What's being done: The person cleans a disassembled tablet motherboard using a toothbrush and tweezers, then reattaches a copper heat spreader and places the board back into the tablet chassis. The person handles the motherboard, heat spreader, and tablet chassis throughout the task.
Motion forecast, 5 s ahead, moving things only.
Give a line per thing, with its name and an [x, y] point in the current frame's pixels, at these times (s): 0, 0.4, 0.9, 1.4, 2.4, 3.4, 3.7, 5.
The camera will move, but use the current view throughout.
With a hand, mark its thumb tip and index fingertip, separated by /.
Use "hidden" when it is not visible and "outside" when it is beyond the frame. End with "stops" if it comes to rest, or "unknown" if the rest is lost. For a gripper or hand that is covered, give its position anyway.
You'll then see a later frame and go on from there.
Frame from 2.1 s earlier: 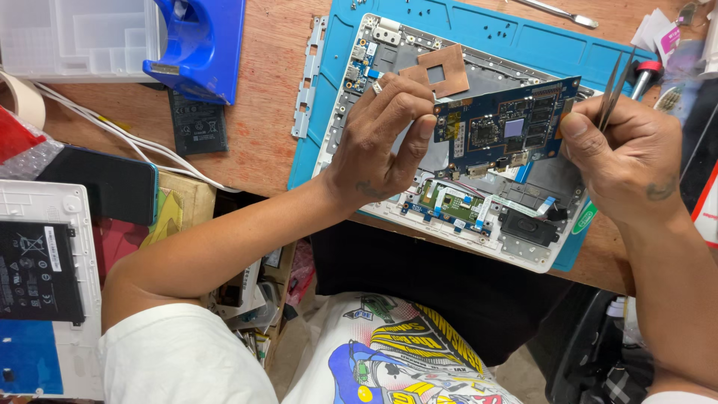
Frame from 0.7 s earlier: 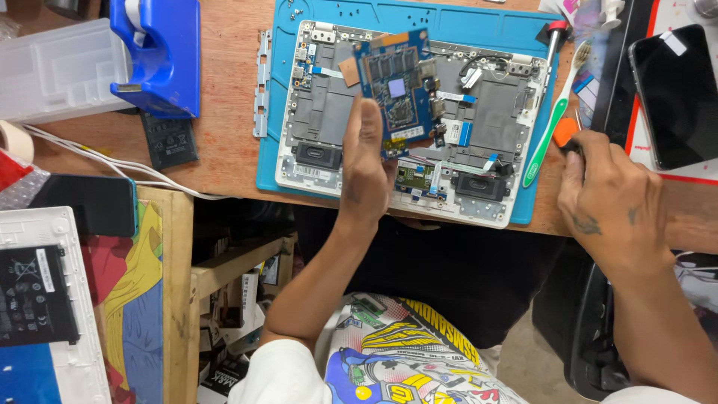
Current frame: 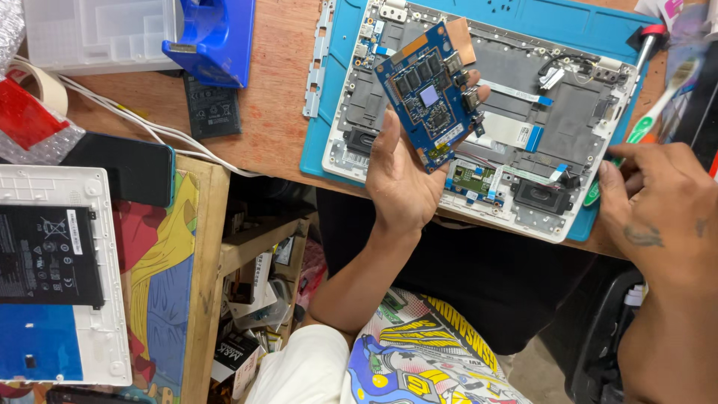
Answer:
blue motherboard: [430, 97] [428, 94] [427, 98] [421, 103] [431, 120] [475, 155] [483, 162] [543, 56]
green and white toothbrush: [642, 129] [666, 146] [519, 188] [507, 194] [517, 188] [605, 150] [588, 138] [676, 19]
metal tweezers: [694, 146] [663, 145] stops
left hand: [387, 115]/[433, 73] [380, 111]/[440, 73] [368, 113]/[446, 81] [365, 115]/[430, 78] [388, 129]/[453, 100] [418, 149]/[497, 140] [421, 148]/[499, 147] [549, 138]/[509, 14]
right hand: [609, 166]/[622, 150] [658, 187]/[648, 184] [540, 202]/[527, 170] [542, 200]/[526, 170] [527, 211]/[531, 185] [591, 170]/[603, 147] [595, 160]/[600, 140] [615, 43]/[606, 56]

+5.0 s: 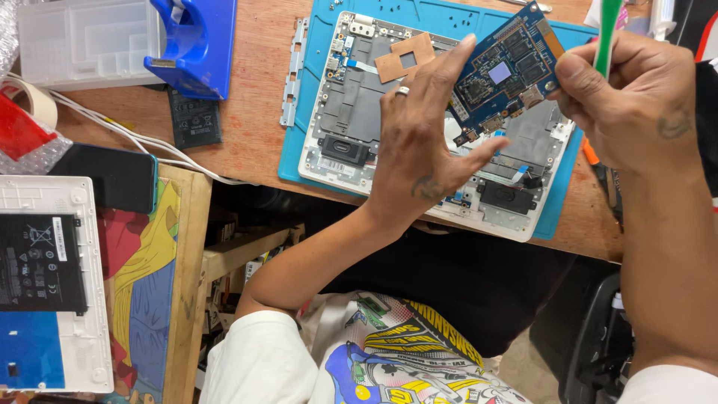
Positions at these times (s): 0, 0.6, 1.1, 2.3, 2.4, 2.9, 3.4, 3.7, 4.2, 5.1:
blue motherboard: [501, 74] [402, 103] [405, 112] [433, 117] [438, 122] [446, 128] [448, 134] [452, 138] [449, 144] [443, 130]
green and white toothbrush: [607, 39] [554, 82] [541, 97] [539, 108] [533, 109] [528, 132] [562, 94] [504, 127] [504, 124] [519, 122]
left hand: [513, 147]/[465, 39] [360, 131]/[426, 105] [350, 134]/[424, 110] [376, 111]/[449, 122] [386, 114]/[452, 125] [398, 123]/[448, 129] [384, 120]/[458, 132] [403, 124]/[462, 131] [401, 130]/[455, 134] [388, 125]/[441, 124]
right hand: [565, 61]/[560, 72] [581, 86]/[528, 107] [552, 100]/[527, 109] [540, 106]/[557, 106] [536, 107]/[554, 105] [522, 128]/[543, 122] [575, 101]/[587, 100] [514, 137]/[530, 126] [512, 120]/[535, 117] [520, 116]/[532, 111]

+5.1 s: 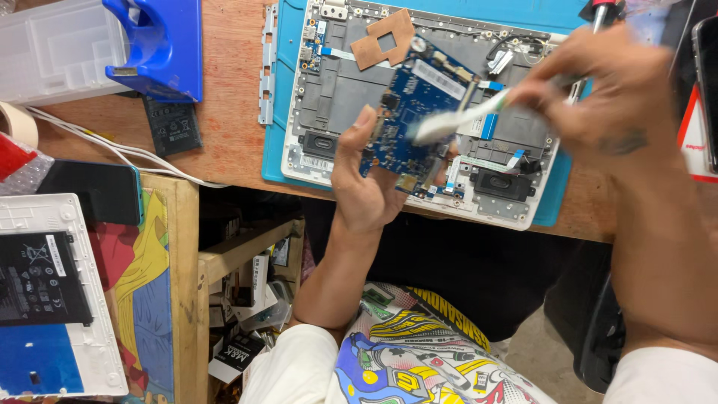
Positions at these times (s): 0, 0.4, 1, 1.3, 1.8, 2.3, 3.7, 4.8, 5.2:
blue motherboard: [421, 117] [413, 139] [405, 151] [405, 154] [405, 148] [421, 87] [411, 106] [409, 108] [371, 100]
green and white toothbrush: [507, 99] [640, 105] [596, 133] [583, 133] [659, 95] [684, 51] [634, 75] stops
metal tweezers: [608, 103] [608, 103] [608, 103] [608, 103] [608, 103] [608, 103] [624, 147] [518, 160] outside
left hand: [360, 116]/[419, 109] [368, 161]/[411, 117] [369, 197]/[381, 124] [367, 197]/[379, 129] [371, 185]/[388, 112] [390, 109]/[425, 63] [378, 138]/[399, 71] [373, 140]/[397, 70] [329, 148]/[358, 61]
right hand: [508, 92]/[522, 85] [668, 123]/[667, 108] [601, 157]/[602, 136] [597, 168]/[590, 143] [673, 149]/[677, 113] [668, 127]/[683, 95] [581, 131]/[586, 127] [513, 147]/[532, 153] outside

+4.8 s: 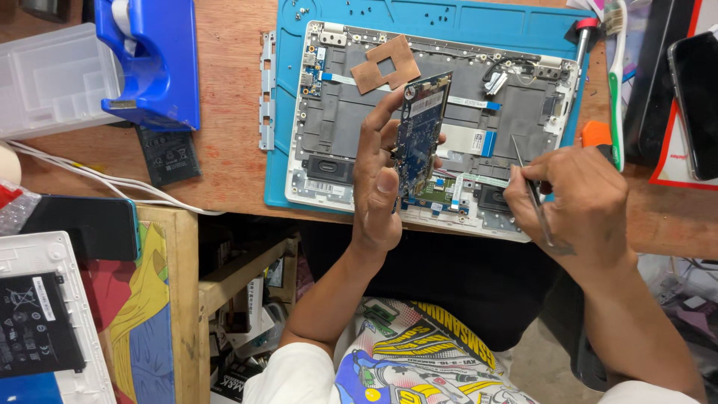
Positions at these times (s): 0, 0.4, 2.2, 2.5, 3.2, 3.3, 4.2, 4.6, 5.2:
blue motherboard: [420, 137] [383, 132] [368, 117] [368, 131] [378, 139] stops
metal tweezers: [532, 191] outside hidden outside [616, 209] [601, 210] [579, 198] [555, 201] [522, 195]
left hand: [388, 172]/[404, 98] [346, 183]/[365, 89] [316, 157]/[373, 85] [320, 174]/[365, 90] [345, 190]/[349, 115] [348, 190]/[350, 115] [352, 193]/[351, 116] [353, 194]/[357, 118] [349, 196]/[357, 121]
right hand: [515, 168]/[534, 175] outside unknown

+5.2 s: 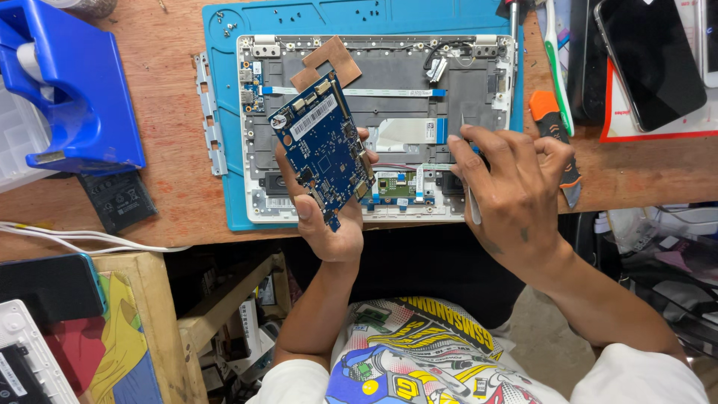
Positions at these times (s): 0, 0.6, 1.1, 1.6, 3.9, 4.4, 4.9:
blue motherboard: [323, 146] [320, 147] [323, 147] [322, 146] [289, 132] [294, 160] [331, 161]
metal tweezers: [469, 174] [500, 153] [518, 153] [526, 153] hidden hidden [567, 138]
left hand: [298, 203]/[298, 128] [295, 203]/[300, 128] [298, 202]/[301, 129] [298, 203]/[299, 128] [241, 184]/[293, 92] [261, 209]/[276, 112] [313, 216]/[303, 123]
right hand: [458, 170]/[452, 145] [478, 149]/[480, 115] [488, 150]/[489, 133] [493, 142]/[493, 123] unknown

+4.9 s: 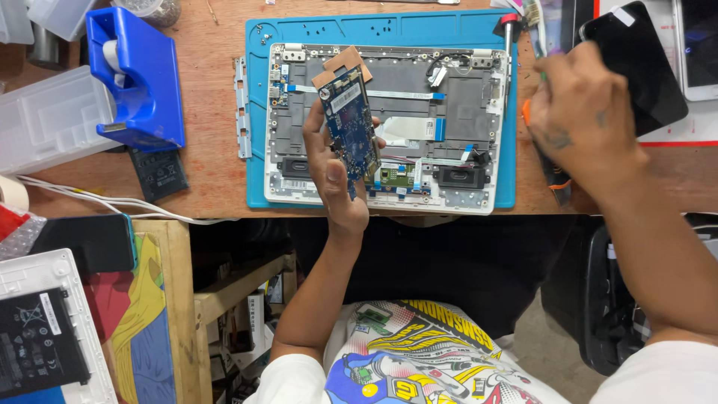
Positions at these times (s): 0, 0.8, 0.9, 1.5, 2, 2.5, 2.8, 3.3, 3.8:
green and white toothbrush: [541, 34] [541, 34] [541, 34] [541, 34] [551, 44] [553, 38] [520, 76] [526, 102] [524, 114]
metal tweezers: [543, 101] [527, 90] stops
left hand: [333, 164]/[329, 100] [346, 168]/[329, 100] [344, 164]/[329, 97] [348, 155]/[334, 87] [341, 156]/[334, 93] stops
right hand: [547, 83]/[542, 68] [519, 51]/[529, 47] [519, 50]/[530, 43] [529, 44]/[544, 24] [556, 41]/[564, 12] [560, 16]/outside [521, 94]/[509, 73] [502, 112]/[488, 94] [492, 119]/[479, 101]

